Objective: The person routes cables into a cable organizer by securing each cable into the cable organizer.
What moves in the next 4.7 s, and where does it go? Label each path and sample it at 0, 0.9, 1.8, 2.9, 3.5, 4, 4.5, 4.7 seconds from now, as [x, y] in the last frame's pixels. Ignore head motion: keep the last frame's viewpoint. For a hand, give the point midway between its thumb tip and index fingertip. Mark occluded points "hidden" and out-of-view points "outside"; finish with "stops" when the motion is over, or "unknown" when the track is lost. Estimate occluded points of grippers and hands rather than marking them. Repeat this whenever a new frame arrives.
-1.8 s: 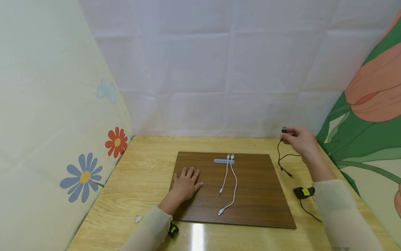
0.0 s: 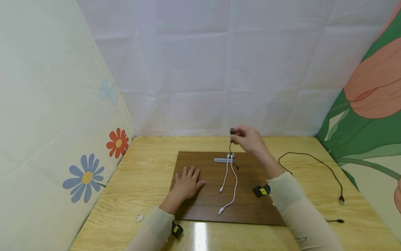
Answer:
short black USB cable: [231, 150] [217, 155] [217, 156] [223, 164] stops
left hand: [203, 177] [217, 165] [218, 169] [221, 181] stops
right hand: [233, 136] [220, 142] [222, 142] [227, 151] [227, 154] stops

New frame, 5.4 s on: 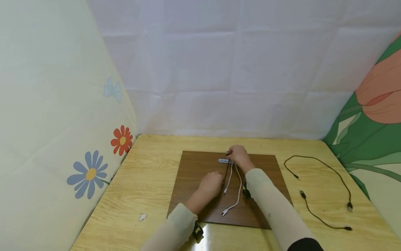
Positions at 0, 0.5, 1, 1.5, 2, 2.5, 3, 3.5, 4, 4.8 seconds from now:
left hand: [223, 184] [221, 186] [221, 188] [220, 189] [221, 188] [216, 184] [204, 177] stops
right hand: [230, 157] [230, 158] [231, 157] [231, 157] [231, 156] [239, 150] [248, 150] [261, 150] [275, 153] [296, 164]

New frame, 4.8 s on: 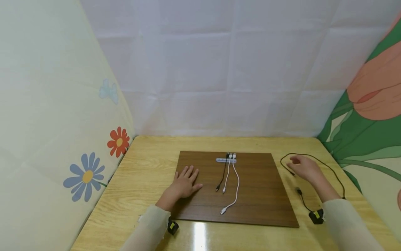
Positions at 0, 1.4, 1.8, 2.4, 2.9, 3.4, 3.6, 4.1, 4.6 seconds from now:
black USB cable: [308, 209] [308, 209] [308, 209] [313, 209] [312, 201] [306, 193] [302, 188] [287, 166] [278, 163]
right hand: [292, 161] [300, 185] unknown

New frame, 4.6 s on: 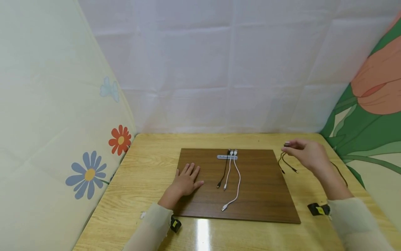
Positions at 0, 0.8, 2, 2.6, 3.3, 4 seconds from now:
black USB cable: [279, 160] [262, 158] [243, 158] [232, 161] [225, 161] [221, 163]
right hand: [286, 147] [265, 138] [244, 141] [233, 143] [226, 144] [221, 146]

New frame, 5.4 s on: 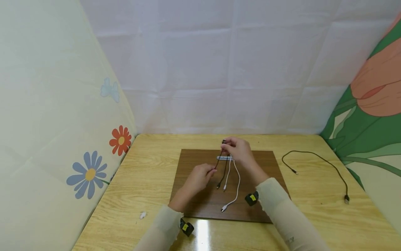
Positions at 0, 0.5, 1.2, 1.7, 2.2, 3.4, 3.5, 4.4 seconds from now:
left hand: [218, 172] [218, 172] [217, 179] stops
right hand: [224, 145] [224, 145] [224, 148] [225, 150] [225, 151] stops

